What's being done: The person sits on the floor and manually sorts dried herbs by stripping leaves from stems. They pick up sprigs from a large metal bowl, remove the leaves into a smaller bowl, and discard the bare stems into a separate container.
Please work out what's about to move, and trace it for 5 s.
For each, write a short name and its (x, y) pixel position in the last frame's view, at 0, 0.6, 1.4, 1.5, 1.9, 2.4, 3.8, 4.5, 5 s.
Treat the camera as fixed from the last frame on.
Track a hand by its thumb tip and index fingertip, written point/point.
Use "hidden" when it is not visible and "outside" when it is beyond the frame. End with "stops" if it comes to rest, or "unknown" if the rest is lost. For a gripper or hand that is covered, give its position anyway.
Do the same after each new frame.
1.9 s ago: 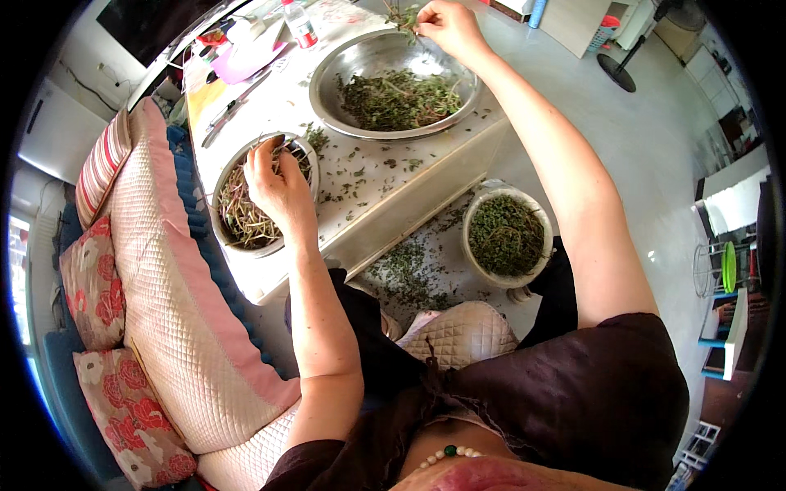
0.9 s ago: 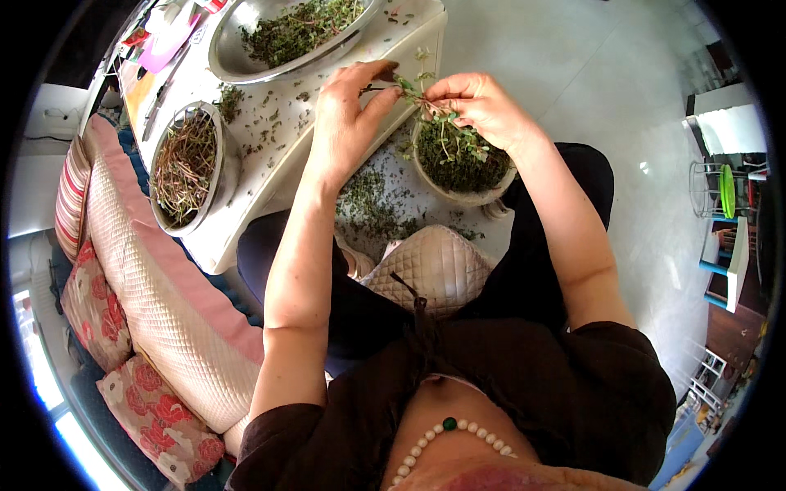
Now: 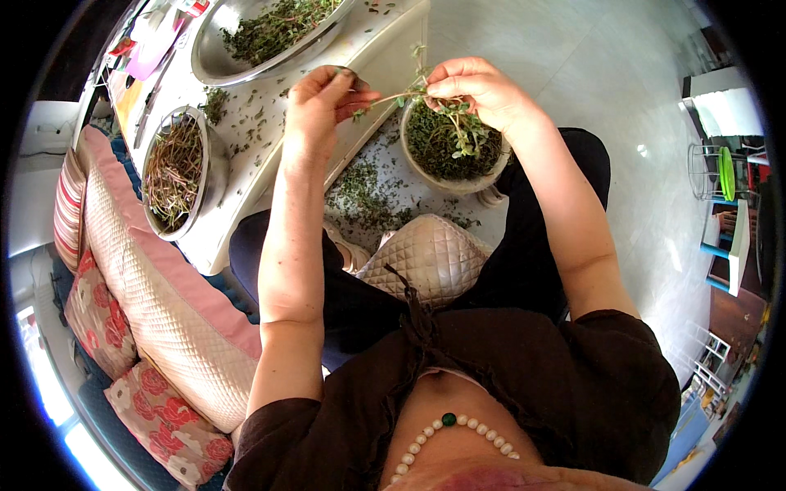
leafy herb sprig: (432, 101) (439, 105) (472, 96) (476, 96) (480, 95) (477, 101) (465, 114) (470, 113) (466, 120)
left hand: (350, 75)/(360, 76) (411, 97)/(411, 89) (387, 93)/(389, 80) (400, 96)/(402, 79) (404, 93)/(403, 82) (387, 83)/(391, 80) (392, 77)/(395, 65) (392, 83)/(396, 78) (428, 99)/(434, 90)
right hand: (431, 88)/(423, 88) (434, 89)/(428, 85) (466, 76)/(461, 76) (469, 76)/(464, 76) (473, 77)/(467, 79) (465, 85)/(463, 88) (460, 105)/(462, 104) (465, 101)/(457, 99) (461, 111)/(451, 104)

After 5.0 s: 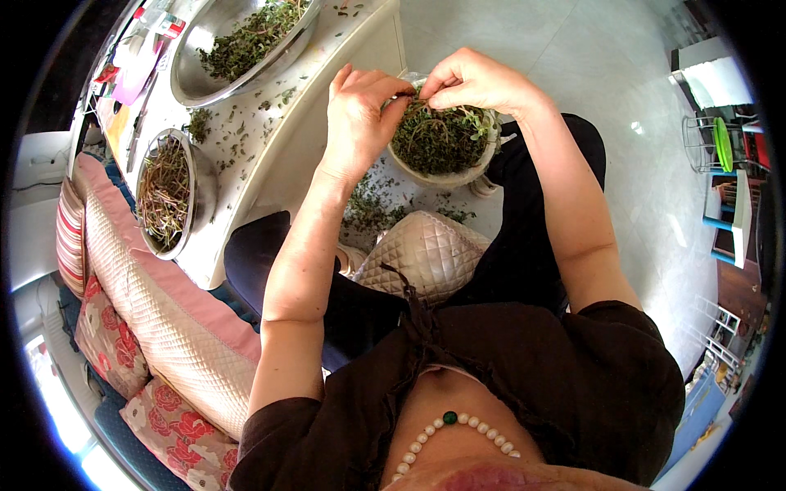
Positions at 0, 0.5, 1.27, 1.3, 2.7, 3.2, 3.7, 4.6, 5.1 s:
leafy herb sprig: (440, 113) (434, 113) (416, 110) (415, 111) (358, 120) (379, 125) (383, 111) (397, 106) (429, 80)
left hand: (399, 97)/(403, 87) (389, 102)/(392, 92) (369, 103)/(367, 95) (368, 102)/(366, 92) (324, 107)/(324, 101) (224, 112)/(221, 96) (136, 183)/(131, 176) (363, 96)/(368, 99) (358, 88)/(366, 85)
right hand: (434, 105)/(424, 99) (413, 104)/(403, 98) (391, 93)/(384, 92) (391, 93)/(383, 92) (353, 106)/(351, 103) (361, 104)/(354, 102) (368, 83)/(365, 80) (380, 84)/(382, 82) (416, 52)/(418, 49)

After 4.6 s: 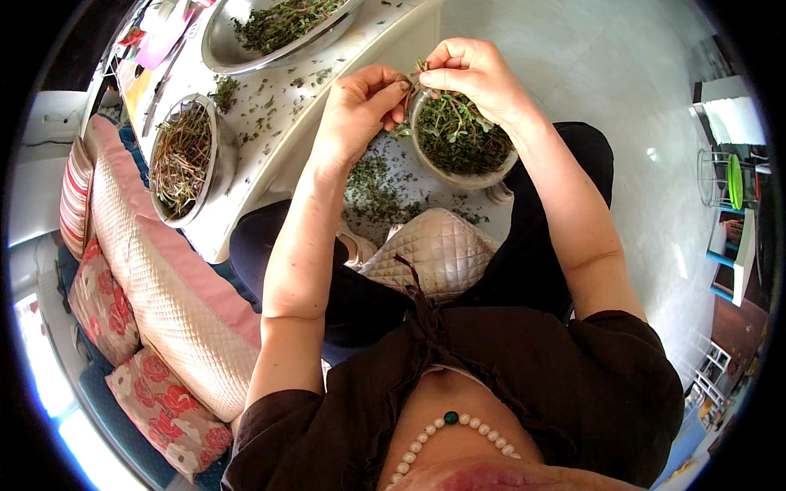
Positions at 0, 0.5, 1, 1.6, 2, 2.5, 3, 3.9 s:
leafy herb sprig: (437, 101) (471, 80) (476, 86) (485, 81) (475, 97) (457, 102) (442, 95) (423, 102)
left hand: (405, 86)/(410, 89) (400, 77)/(408, 76) (432, 89)/(435, 84) (394, 74)/(399, 74) (420, 67)/(439, 65) (433, 85)/(435, 80) (202, 70)/(202, 63) (407, 107)/(409, 97)
right hand: (424, 76)/(426, 74) (462, 51)/(464, 48) (465, 62)/(466, 57) (475, 55)/(475, 54) (463, 67)/(464, 68) (443, 76)/(440, 73) (442, 58)/(440, 55) (423, 64)/(419, 62)

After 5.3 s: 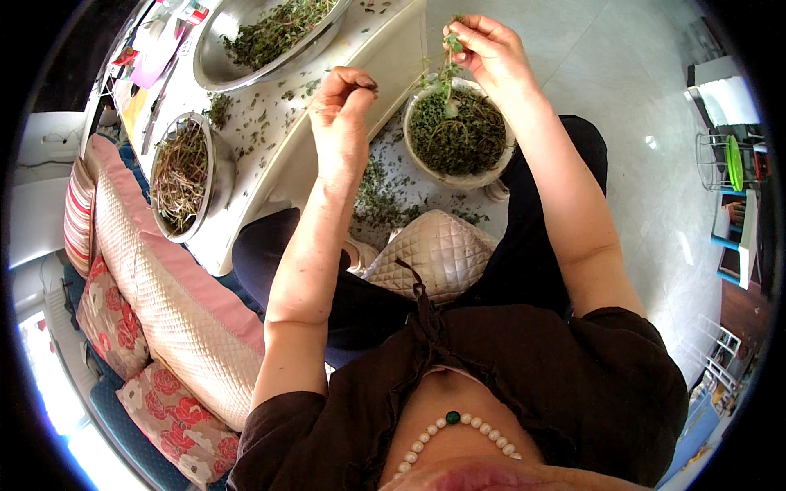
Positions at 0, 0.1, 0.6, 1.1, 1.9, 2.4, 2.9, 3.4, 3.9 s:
leafy herb sprig: (448, 68) (441, 73) (430, 90) (435, 81) (404, 84) (405, 78) (432, 76) (420, 78) (416, 73)
left hand: (369, 90)/(372, 83) (368, 83)/(376, 76) (418, 92)/(421, 86) (175, 110)/(168, 100) (393, 105)/(395, 101) (376, 96)/(378, 90) (409, 85)/(417, 81) (404, 86)/(411, 83) (144, 158)/(139, 152)
right hand: (453, 29)/(445, 27) (450, 32)/(444, 30) (428, 56)/(424, 53) (436, 40)/(432, 38) (406, 59)/(403, 54) (415, 51)/(412, 46) (437, 39)/(433, 36) (429, 48)/(424, 44) (428, 42)/(417, 38)

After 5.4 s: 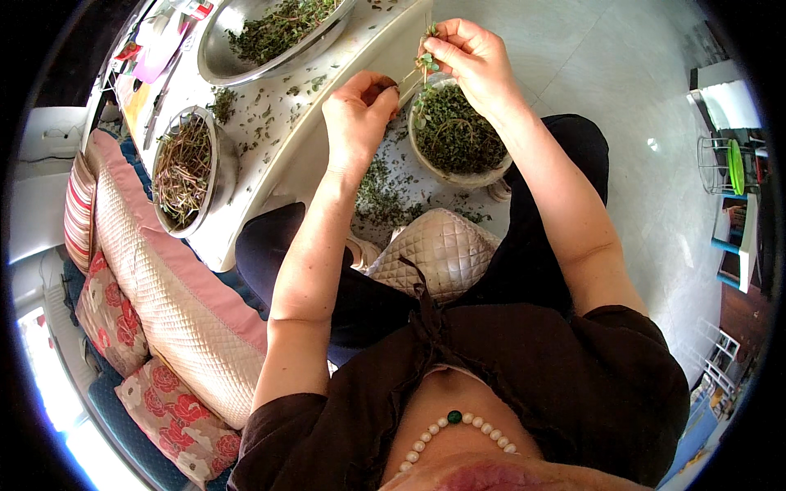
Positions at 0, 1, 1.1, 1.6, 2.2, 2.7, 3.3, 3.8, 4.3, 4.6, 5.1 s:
leafy herb sprig: (425, 68) (436, 84) (438, 83) (419, 96) (410, 95) (416, 93) (402, 83) (402, 86) (407, 82) (421, 67) (433, 66)
left hand: (391, 92)/(392, 86) (418, 84)/(421, 77) (412, 85)/(414, 76) (400, 83)/(401, 78) (380, 91)/(386, 85) (153, 153)/(147, 146) (381, 100)/(386, 91) (400, 106)/(403, 99) (392, 105)/(408, 101) (398, 110)/(412, 105) (415, 102)/(424, 101)
right hand: (431, 43)/(426, 37) (431, 53)/(421, 50) (431, 56)/(419, 53) (411, 73)/(401, 65) (406, 69)/(396, 70) (416, 68)/(404, 60) (403, 66)/(400, 62) (406, 65)/(402, 61) (416, 58)/(408, 56) (432, 44)/(423, 38) (443, 36)/(438, 30)

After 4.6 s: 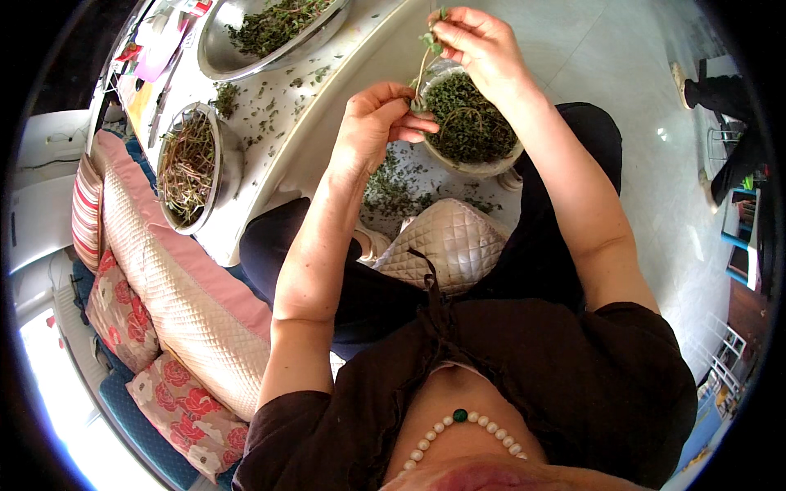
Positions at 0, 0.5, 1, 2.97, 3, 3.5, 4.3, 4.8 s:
leafy herb sprig: (426, 55) (438, 53) (448, 37) (431, 58) (431, 59) (431, 57) (421, 63) (418, 65)
left hand: (405, 99)/(419, 94) (421, 91)/(431, 89) (388, 77)/(396, 73) (421, 73)/(427, 72) (422, 74)/(428, 73) (427, 74)/(431, 70) (408, 73)/(415, 74) (406, 73)/(413, 76)
right hand: (437, 31)/(428, 25) (448, 23)/(442, 17) (464, 25)/(452, 12) (444, 47)/(431, 45) (444, 48)/(430, 46) (442, 49)/(432, 47) (428, 63)/(428, 56) (429, 55)/(429, 59)

